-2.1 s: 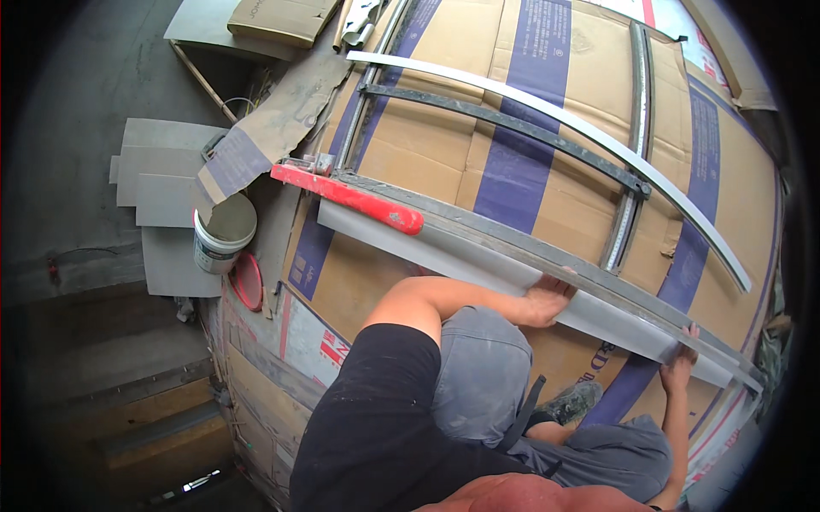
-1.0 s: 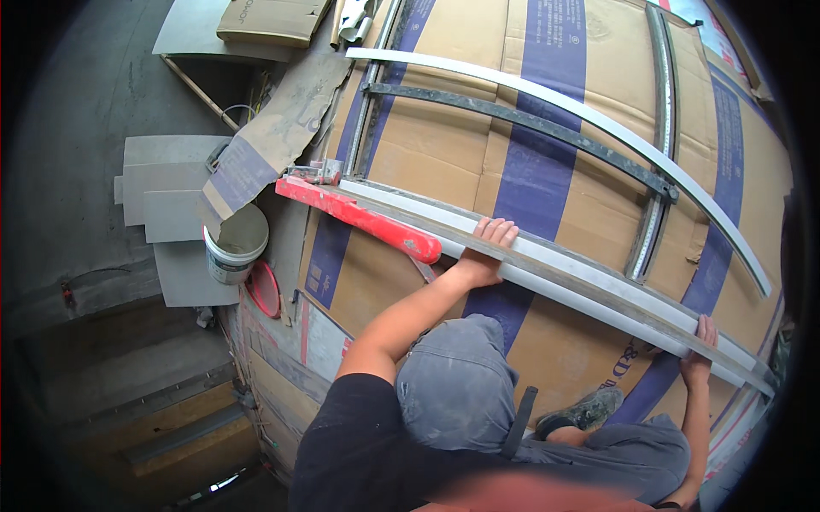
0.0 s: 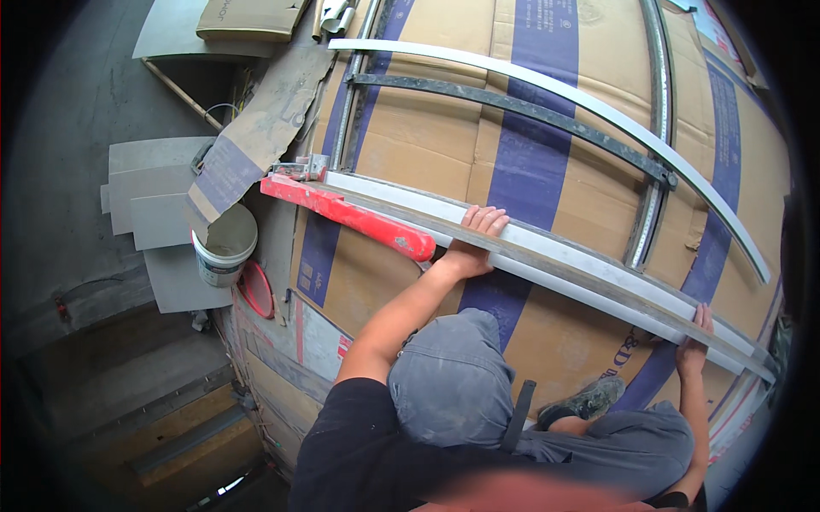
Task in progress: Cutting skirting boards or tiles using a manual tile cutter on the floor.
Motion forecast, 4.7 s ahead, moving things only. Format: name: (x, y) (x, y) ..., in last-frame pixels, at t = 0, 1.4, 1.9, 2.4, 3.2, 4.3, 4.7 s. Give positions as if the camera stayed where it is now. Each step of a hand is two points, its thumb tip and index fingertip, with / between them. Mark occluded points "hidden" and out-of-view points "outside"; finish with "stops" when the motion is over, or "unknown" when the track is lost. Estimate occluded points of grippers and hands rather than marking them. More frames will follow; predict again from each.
long white tile plank: (551, 261) (565, 266) (563, 240) (581, 235) (577, 246) (531, 237) (519, 233)
red tile cutter handle: (347, 214) (347, 214) (347, 214) (347, 214) (347, 214) (329, 212) (285, 212)
left hand: (494, 250)/(506, 219) (464, 313)/(459, 271) (472, 492)/(465, 460) (458, 467)/(439, 429) (448, 447)/(432, 411) (331, 206)/(385, 200) (280, 272)/(304, 259)
right hand: (694, 336)/(702, 306) (687, 323)/(697, 298) (688, 306)/(694, 288) (692, 295)/(697, 285) (683, 309)/(693, 285) stops

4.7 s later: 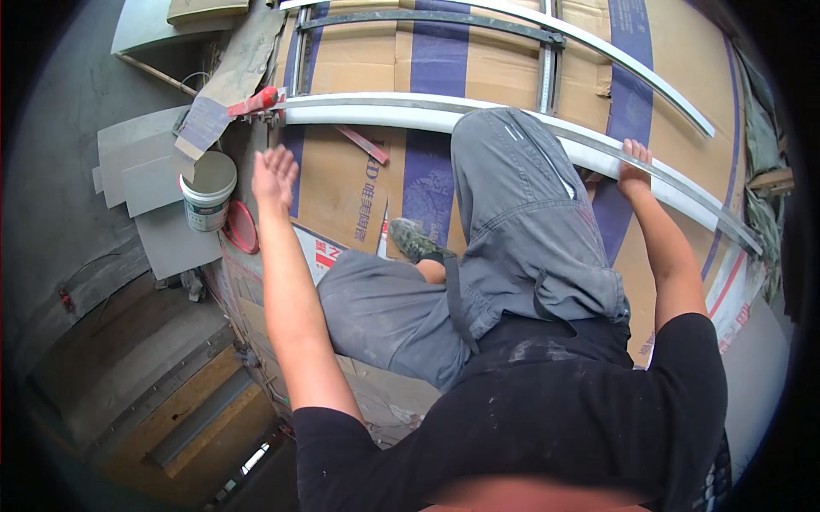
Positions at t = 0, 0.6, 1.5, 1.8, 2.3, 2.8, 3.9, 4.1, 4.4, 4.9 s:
long white tile plank: (451, 115) (453, 115) (500, 114) (493, 117) (494, 117) (502, 116) (494, 114) (496, 115) (497, 113) (406, 143)
left hand: (255, 153)/(273, 149) (312, 170)/(307, 165) (317, 192)/(311, 189) (324, 187)/(317, 182) (329, 192)/(320, 187) unknown
right hand: (626, 169)/(628, 140) (628, 170)/(628, 142) (627, 169)/(630, 144) (625, 166)/(629, 144) (627, 166)/(632, 146) (625, 164)/(629, 145) (625, 168)/(629, 145) (625, 169)/(629, 146) (625, 167)/(630, 146) (549, 181)/(555, 182)

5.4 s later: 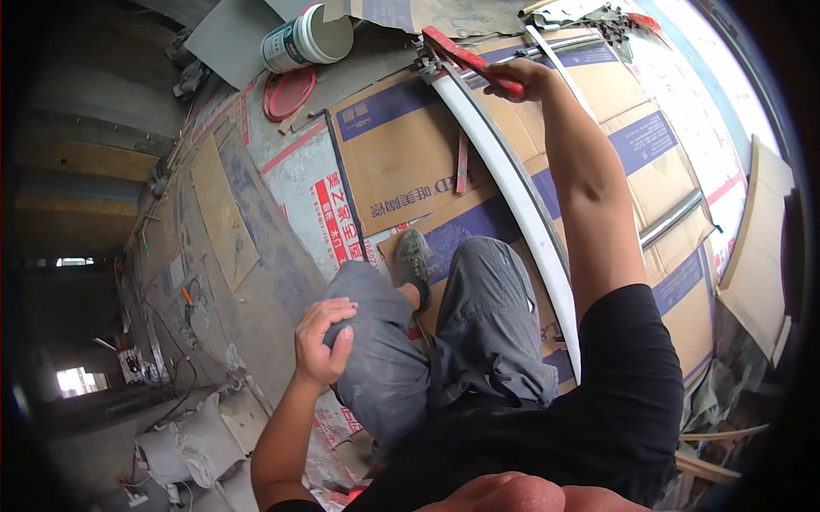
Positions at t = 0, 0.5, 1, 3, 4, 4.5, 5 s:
red tile cutter handle: (471, 61) (590, 298) (607, 434) (571, 222) (489, 94) (470, 88) (476, 92)
left hand: (350, 328)/(351, 312) (336, 313)/(339, 297) (386, 206)/(388, 197) (283, 291)/(293, 289) (302, 270)/(303, 267) (311, 260)/(312, 257) (307, 268)/(309, 266)
right hand: (488, 66)/(491, 80) (618, 393)/(615, 386) (611, 466)/(613, 459) (582, 272)/(599, 240) (497, 123)/(511, 86) (511, 158)/(522, 120) (513, 145)/(534, 114)

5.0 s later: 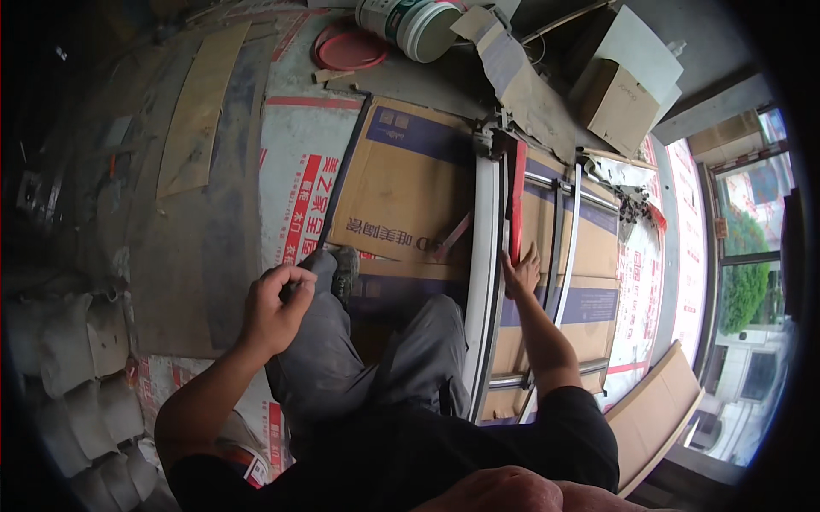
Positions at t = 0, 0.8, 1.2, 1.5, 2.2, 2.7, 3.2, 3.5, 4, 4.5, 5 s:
long white tile plank: (484, 262) (484, 262) (484, 262) (484, 262) (484, 262) (484, 262) (476, 308) (473, 311) (466, 332) (463, 347) (464, 341)
narrow white tile strip: hidden (478, 364) (478, 371) (483, 354) (519, 303) (532, 297) (524, 337) stops
left hand: (308, 283)/(307, 279) (275, 273)/(287, 270) (240, 273)/(254, 269) (261, 283)/(274, 277) (270, 278)/(281, 274) (273, 276)/(284, 272) (276, 280)/(287, 278) (305, 282)/(312, 281) (464, 293)/(468, 278) (437, 266)/(468, 261) (457, 267)/(482, 273)
right hand: (505, 252)/(535, 239) (483, 364)/(487, 367) (480, 375)/(481, 373) (483, 375)/(485, 382) (503, 352)/(511, 355) (524, 326)/(536, 324) (440, 383)/(465, 378) (442, 376)/(464, 373) (447, 378)/(465, 379) (431, 423)/(465, 423) (441, 435)/(462, 436)

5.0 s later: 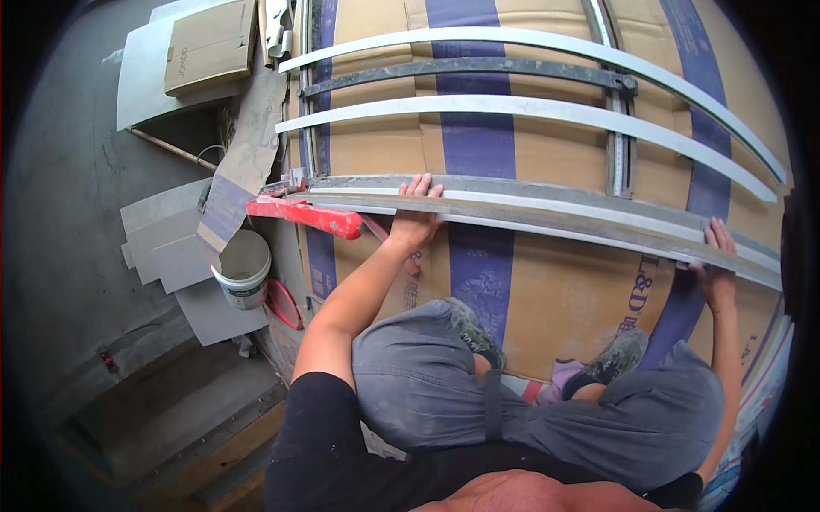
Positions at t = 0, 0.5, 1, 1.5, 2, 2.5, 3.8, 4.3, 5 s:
long white tile plank: (545, 215) (530, 200) (540, 202) (560, 191) (558, 189) (560, 184) (568, 183) (571, 177) (554, 186)
red tile cutter handle: (305, 215) (305, 215) (305, 215) (305, 215) (305, 215) (305, 215) (305, 215) (305, 215) (365, 202)
left hand: (441, 220)/(440, 186) (432, 205)/(431, 179) (433, 204)/(435, 178) (436, 203)/(429, 171) (443, 226)/(427, 193) unknown
right hand: (696, 263)/(710, 227) (698, 253)/(704, 223) (700, 252)/(705, 223) (693, 246)/(703, 212) (692, 250)/(702, 216) (691, 247)/(701, 214) (689, 251)/(701, 216) (696, 253)/(692, 245) (458, 197)/(478, 190)

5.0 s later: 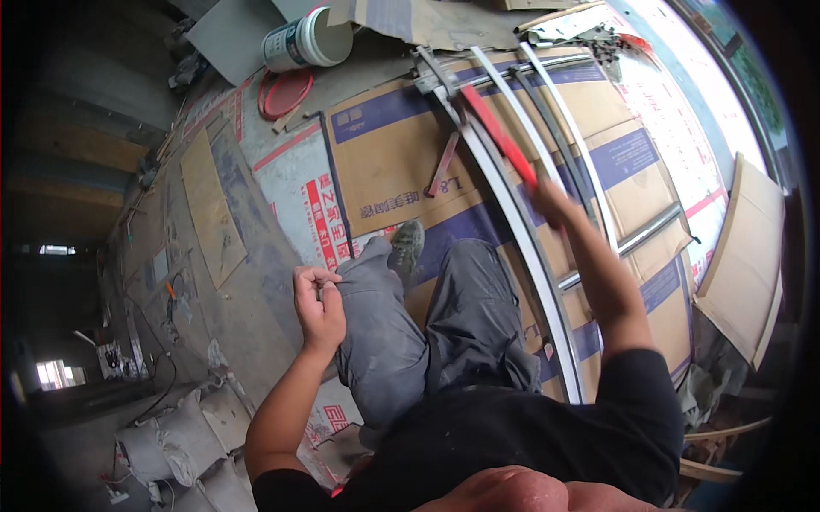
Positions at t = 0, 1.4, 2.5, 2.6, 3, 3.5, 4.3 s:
red tile cutter handle: (510, 151) (587, 481) (585, 417) (583, 393) (561, 276) (500, 132) (472, 108)
left hand: (325, 289)/(322, 280) (326, 197)/(331, 209) (319, 245)/(327, 240) (313, 252)/(321, 244) (313, 267)/(320, 257) (330, 253)/(331, 243) (334, 243)/(332, 232)
right hand: (527, 201)/(535, 210) (596, 498)/(596, 498) (590, 445)/(597, 442) (588, 427)/(597, 421) (571, 331)/(586, 316) (511, 165)/(524, 150) (495, 159)/(504, 126)

